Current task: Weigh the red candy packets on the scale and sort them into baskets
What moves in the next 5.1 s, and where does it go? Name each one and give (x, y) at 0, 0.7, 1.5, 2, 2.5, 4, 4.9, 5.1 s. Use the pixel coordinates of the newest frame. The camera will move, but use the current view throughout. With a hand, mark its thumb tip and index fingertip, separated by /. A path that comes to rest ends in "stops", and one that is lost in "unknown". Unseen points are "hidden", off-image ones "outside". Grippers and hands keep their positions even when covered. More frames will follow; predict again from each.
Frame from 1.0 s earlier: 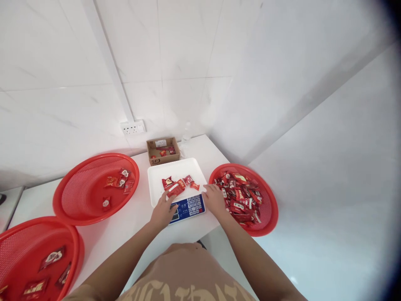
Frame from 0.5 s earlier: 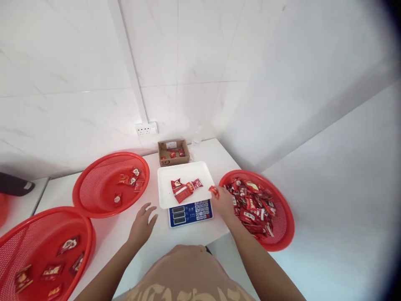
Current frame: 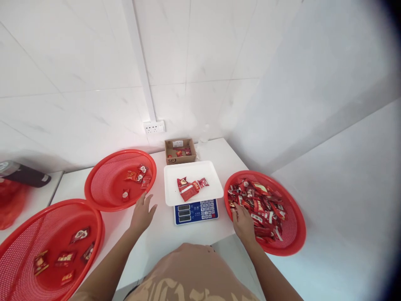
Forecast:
left hand: (154, 204)/(151, 195) (193, 199)/(195, 190) (205, 197)/(205, 189) (201, 186)/(200, 177) (202, 195)/(200, 178) (178, 215)/(175, 204) (180, 218)/(176, 206) (179, 219)/(175, 207)

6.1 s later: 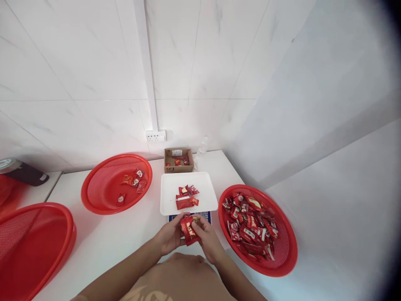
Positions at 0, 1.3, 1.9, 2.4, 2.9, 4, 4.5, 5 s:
handful of red and gold candy packets: (190, 229) (183, 220) (178, 219) (170, 220) (168, 220) (170, 219) (168, 222) (174, 222)
left hand: (186, 212)/(193, 217) (180, 213)/(183, 207) (178, 218)/(179, 208) (172, 217)/(173, 208) (170, 217)/(170, 207) (172, 215)/(172, 207) (170, 218)/(171, 210) (177, 216)/(178, 210)
right hand: (194, 220)/(192, 217) (195, 214)/(192, 210) (223, 218)/(221, 209) (228, 216)/(227, 210) (222, 217)/(221, 207) (223, 218)/(220, 212) (227, 210)/(224, 206) (236, 214)/(234, 206)

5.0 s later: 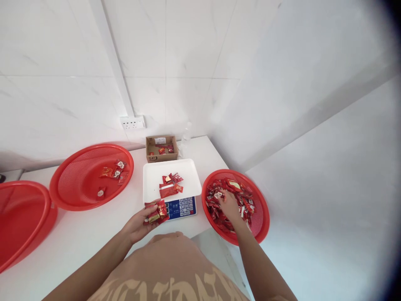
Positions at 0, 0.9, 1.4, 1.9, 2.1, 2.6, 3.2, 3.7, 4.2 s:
red plastic mesh basket: (92, 176) (92, 176) (95, 189) (29, 221) outside stops
red plastic mesh basket: (21, 224) (21, 224) (21, 224) (50, 185) (55, 179) (90, 175) (100, 198) (102, 200) (102, 200)
bunch of red candy packets: (170, 185) (170, 185) (170, 185) (170, 185) (170, 185) (170, 185) (170, 185) (173, 186) (153, 194)
handful of red and gold candy packets: (157, 212) (176, 210) (195, 207) (189, 207) (189, 207) (205, 201) hidden hidden hidden
left hand: (159, 206)/(161, 200) (169, 209)/(157, 188) (78, 215)/(65, 204) unknown
right hand: (218, 197)/(217, 190) (171, 200)/(175, 199) (192, 196)/(195, 196) (186, 196)/(189, 195) (186, 197)/(189, 196) (202, 191)/(207, 190) (185, 194)/(186, 180) (181, 186)/(174, 178) (158, 201)/(152, 184)

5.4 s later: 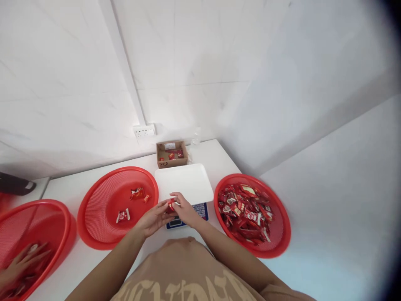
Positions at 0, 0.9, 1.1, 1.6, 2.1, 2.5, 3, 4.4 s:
left hand: (168, 204)/(172, 201) (155, 201)/(158, 198) (160, 204)/(163, 200) (158, 207)/(161, 202) (160, 207)/(162, 203) (159, 208)/(162, 204) (159, 211)/(162, 207) (167, 211)/(169, 209)
right hand: (173, 204)/(169, 195) (232, 209)/(226, 203) (232, 201)/(229, 196) (236, 196)/(236, 188) (237, 185)/(236, 180) (189, 202)/(189, 189) (234, 205)/(236, 196) (215, 194)/(213, 186)

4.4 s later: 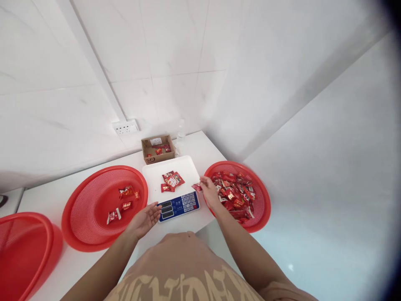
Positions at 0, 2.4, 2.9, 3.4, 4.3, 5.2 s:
red plastic mesh basket: (22, 255) hidden (107, 201) (97, 195) stops
red plastic mesh basket: (105, 207) hidden (76, 250) stops
bunch of red and white candy packets: (172, 181) (172, 181) (172, 181) (172, 181) (176, 175) (116, 183)
right hand: (202, 183)/(200, 176) (208, 203)/(208, 199) stops

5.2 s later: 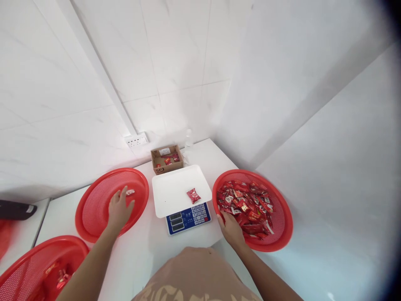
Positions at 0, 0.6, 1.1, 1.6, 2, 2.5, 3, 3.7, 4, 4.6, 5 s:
bunch of red and white candy packets: (128, 194) (127, 205) stops
handful of red candy packets: hidden hidden hidden hidden hidden (226, 200) (186, 196) (184, 194) (181, 194) stops
left hand: (133, 198)/(128, 187) (188, 199)/(195, 196) (136, 200)/(127, 192) (161, 206)/(159, 197) (169, 215)/(169, 207) (197, 203)/(195, 196) (181, 190)/(181, 191) (176, 194)/(172, 193) (178, 198)/(171, 189) (173, 215)/(171, 211) (176, 220)/(175, 216)
right hand: (219, 216)/(219, 211) (219, 214)/(219, 210) (232, 207)/(237, 199) (220, 208)/(222, 195) (227, 205)/(224, 198) (229, 194)/(225, 196) (193, 188)/(190, 190) (197, 200)/(194, 192) (193, 197)/(191, 190) (233, 205)/(235, 200) (233, 202)/(232, 201)

